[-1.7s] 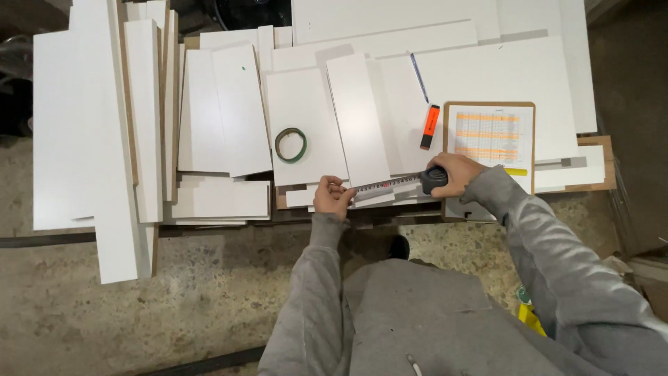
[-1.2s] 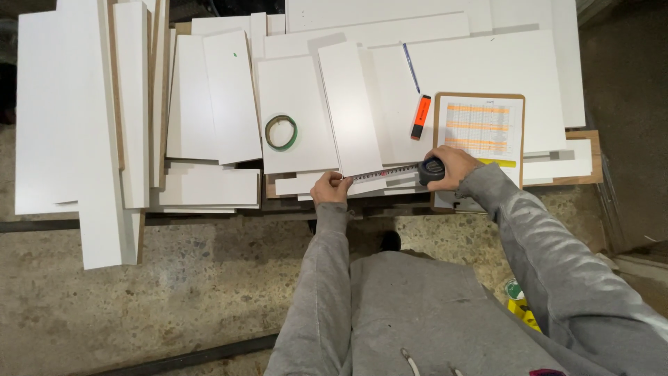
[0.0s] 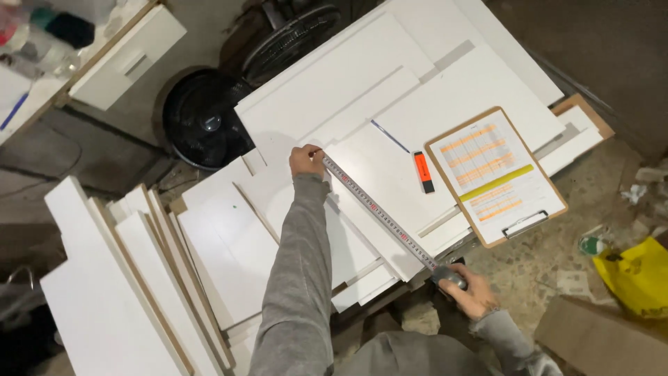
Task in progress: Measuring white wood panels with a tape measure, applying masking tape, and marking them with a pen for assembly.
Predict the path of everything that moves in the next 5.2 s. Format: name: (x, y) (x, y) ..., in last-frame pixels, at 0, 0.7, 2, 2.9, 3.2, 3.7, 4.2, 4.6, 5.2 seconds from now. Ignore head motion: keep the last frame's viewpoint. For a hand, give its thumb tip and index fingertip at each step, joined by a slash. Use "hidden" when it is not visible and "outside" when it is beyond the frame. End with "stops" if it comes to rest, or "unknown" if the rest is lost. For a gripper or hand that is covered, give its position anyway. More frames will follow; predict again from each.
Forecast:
blue and grey tape measure: (449, 279) (445, 288) (461, 311) (456, 311) (458, 308) (459, 310) (459, 300) (564, 250) (549, 103)
left hand: (320, 152)/(319, 150) (333, 151)/(330, 147) (337, 146)/(335, 146) (338, 150)/(341, 143) (332, 150)/(338, 137) (336, 148)/(343, 136) (340, 152)/(331, 134) (419, 191)/(375, 173) (415, 201)/(368, 174)
right hand: (443, 281)/(446, 270) (439, 293)/(455, 276) (455, 319)/(476, 298) (451, 318)/(461, 285) (457, 315)/(464, 285) (457, 316)/(468, 288) (448, 302)/(465, 286) (553, 251)/(585, 215) (546, 109)/(560, 72)

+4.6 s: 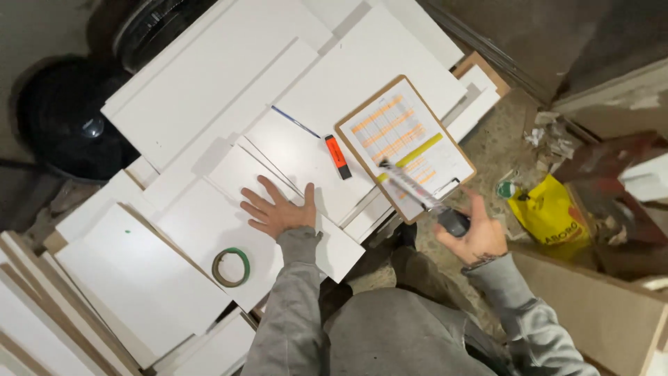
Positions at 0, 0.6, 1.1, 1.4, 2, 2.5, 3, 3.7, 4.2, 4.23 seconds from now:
blue and grey tape measure: (452, 221) (433, 62) (391, 59) stops
yellow ruler strip: (411, 157) (411, 157) (411, 157) (411, 157) (423, 160) (420, 159) (416, 151) (412, 143) stops
left hand: (310, 187)/(257, 177) (309, 197)/(249, 179) (331, 169)/(307, 156) (323, 173)/(312, 162) (325, 175)/(315, 164) (326, 177)/(315, 165) (324, 176)/(314, 166) (327, 180)/(315, 166) stops
right hand: (436, 232)/(462, 190) (423, 78)/(431, 33) (417, 66)/(425, 29) (454, 163)/(452, 148) (422, 208)/(419, 169) (416, 205)/(416, 167) (412, 196)/(412, 160) (408, 187)/(408, 151) stops

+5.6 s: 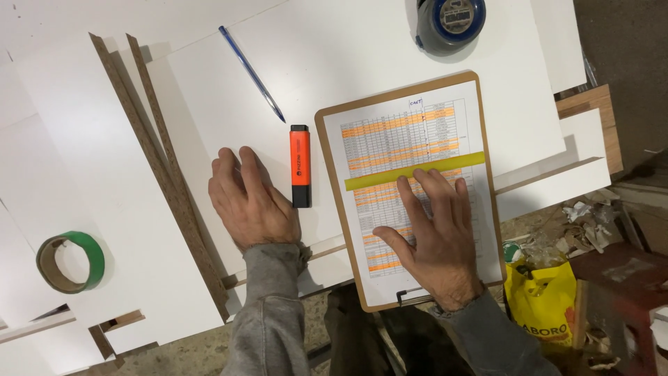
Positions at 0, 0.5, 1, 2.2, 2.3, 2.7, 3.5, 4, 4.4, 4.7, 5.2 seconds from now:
yellow ruler strip: (414, 171) (415, 169) (414, 166) (414, 159) (414, 159) (414, 154) (413, 151) (413, 152) (414, 152) (417, 158) (421, 160)
left hand: (258, 180)/(247, 151) (259, 180)/(247, 152) (259, 178)/(247, 150) (261, 184)/(248, 151) (261, 185)/(248, 152) (260, 184)/(249, 153) (260, 185)/(248, 153) (261, 184)/(249, 154) (261, 189)/(249, 153) (246, 206)/(239, 179) (376, 212)/(374, 179)
right hand: (377, 236)/(401, 183) (376, 234)/(402, 181) (375, 238)/(401, 179) (376, 232)/(403, 171) (377, 231)/(402, 171) (376, 228)/(400, 167) (376, 223)/(401, 163) (376, 223)/(401, 163) (378, 224)/(403, 164) (393, 223)/(416, 167) (395, 202)/(382, 171)

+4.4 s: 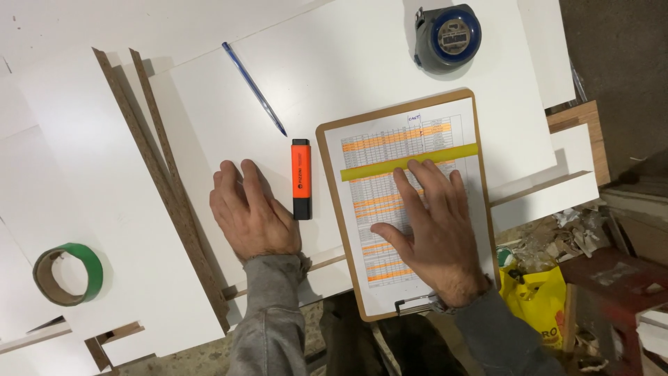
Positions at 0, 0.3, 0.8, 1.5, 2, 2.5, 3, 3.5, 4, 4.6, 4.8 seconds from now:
yellow ruler strip: (409, 162) (413, 168) (417, 169) (413, 170) (414, 169) (412, 169) (411, 165) (404, 163) (392, 171) (392, 171) (400, 168)
left hand: (259, 199)/(248, 164) (245, 216)/(238, 189) (373, 221)/(371, 189) (382, 217)/(371, 186) (382, 220)/(372, 186) (383, 221)/(370, 185) (383, 220)/(371, 185) (379, 230)/(366, 196) (359, 373)/(339, 339) (333, 314)/(331, 281) (360, 254)/(357, 209)
right hand: (375, 233)/(400, 175) (390, 232)/(412, 177) (391, 212)/(379, 181) (439, 216)/(456, 172) (437, 216)/(455, 166) (437, 216)/(452, 167) (437, 215)/(455, 169) (519, 346)/(554, 301) (540, 346)/(542, 324) (447, 235)/(474, 203) (452, 213)/(473, 172)

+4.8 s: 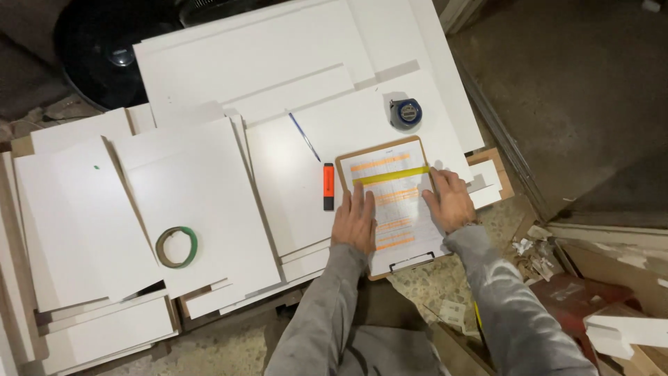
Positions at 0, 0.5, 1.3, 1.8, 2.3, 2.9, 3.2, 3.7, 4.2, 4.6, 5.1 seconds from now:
green masking tape roll: (176, 247) (176, 247) (176, 247) (176, 247) (176, 247) (176, 247) (176, 247) (176, 247) (161, 276) (120, 375) outside
yellow ruler strip: (391, 175) (387, 170) (385, 167) (385, 166) (385, 163) (387, 164) (360, 182) stops
left hand: (371, 222)/(368, 192) (368, 217)/(364, 183) (365, 214)/(360, 184) (363, 214)/(358, 183) (362, 213)/(358, 182) (363, 213)/(359, 185) (358, 237)/(349, 218) (222, 311)/(208, 302) (163, 298)/(158, 292) outside outside
right hand: (425, 194)/(434, 169) (421, 193)/(429, 159) (420, 191)/(425, 156) (420, 192)/(422, 157) (419, 191)/(422, 157) (418, 195)/(424, 155) (418, 176)/(429, 141) (265, 259)/(265, 238) (257, 350)/(266, 323) outside outside

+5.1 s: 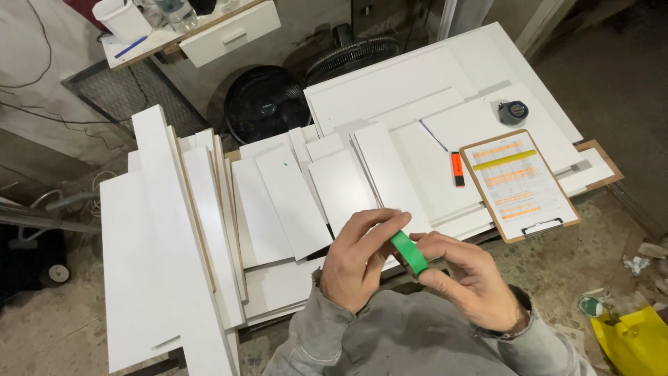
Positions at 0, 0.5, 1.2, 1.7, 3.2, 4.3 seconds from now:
green masking tape roll: (408, 252) (386, 246) (412, 248) (410, 251) (430, 249) (435, 247)
left hand: (387, 245)/(406, 215) (369, 221)/(377, 204) (409, 267)/(407, 243) (353, 237)/(366, 238) (441, 282)/(417, 263) (431, 273)/(419, 270)
right hand: (419, 279)/(412, 261) (400, 295)/(405, 266) (418, 291)/(421, 271) (417, 294)/(417, 267) (429, 288)/(436, 269) (426, 283)/(433, 270)

